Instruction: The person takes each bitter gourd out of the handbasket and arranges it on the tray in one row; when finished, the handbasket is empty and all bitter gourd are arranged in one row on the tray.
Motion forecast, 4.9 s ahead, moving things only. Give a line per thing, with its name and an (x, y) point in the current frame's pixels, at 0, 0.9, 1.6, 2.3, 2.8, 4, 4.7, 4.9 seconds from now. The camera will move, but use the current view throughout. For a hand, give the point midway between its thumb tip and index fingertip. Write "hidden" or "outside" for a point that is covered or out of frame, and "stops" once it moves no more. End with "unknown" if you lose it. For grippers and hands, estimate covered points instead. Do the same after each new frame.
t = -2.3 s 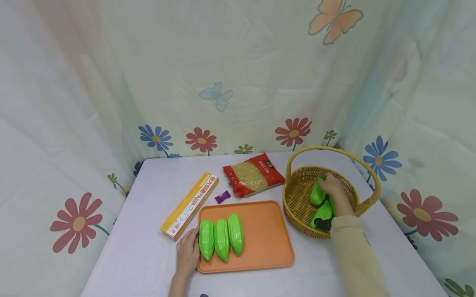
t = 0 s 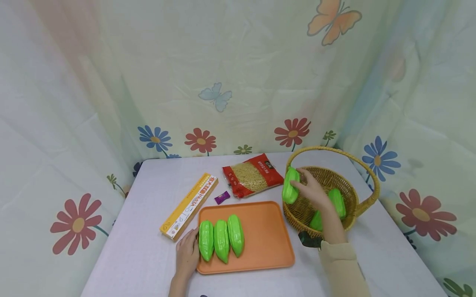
green bitter gourd: (291, 186) (266, 215) (250, 230) (250, 232) (250, 232) (259, 233) stops
right hand: (304, 174) (276, 202) (259, 218) (260, 219) (263, 218) (284, 205) (320, 193) (330, 194)

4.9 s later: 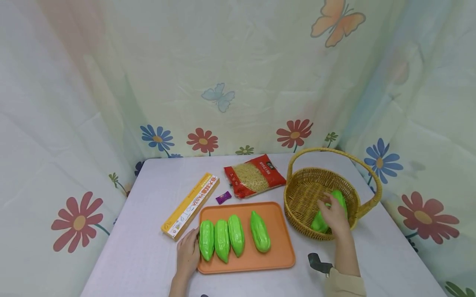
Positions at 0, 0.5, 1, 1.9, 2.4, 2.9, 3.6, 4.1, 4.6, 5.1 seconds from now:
green bitter gourd: (320, 220) (320, 218) (316, 215) (309, 206) (304, 202) (290, 207) (273, 221) (271, 225) (267, 227) (266, 230)
right hand: (332, 195) (339, 206) (330, 208) (324, 198) (320, 192) (303, 199) (286, 211) (284, 215) (279, 217) (278, 220)

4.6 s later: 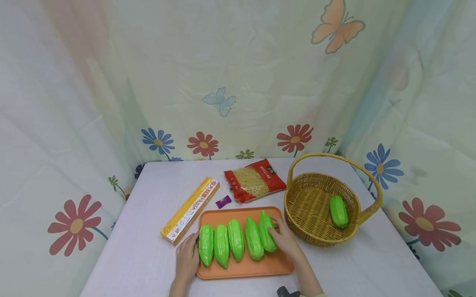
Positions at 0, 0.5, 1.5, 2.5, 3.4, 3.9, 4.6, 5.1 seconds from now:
right hand: (280, 222) (278, 224) (279, 225) (287, 218) (325, 197) (339, 185) (346, 188) (345, 195)

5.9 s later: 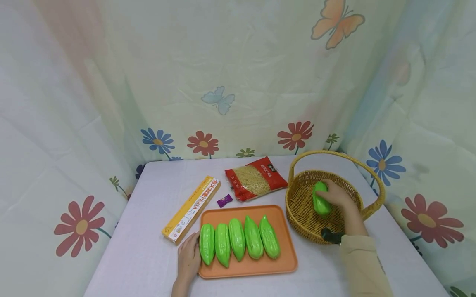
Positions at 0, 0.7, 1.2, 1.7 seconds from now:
green bitter gourd: (321, 199) (307, 197) (292, 214) hidden
right hand: (329, 186) (315, 185) (299, 200) unknown

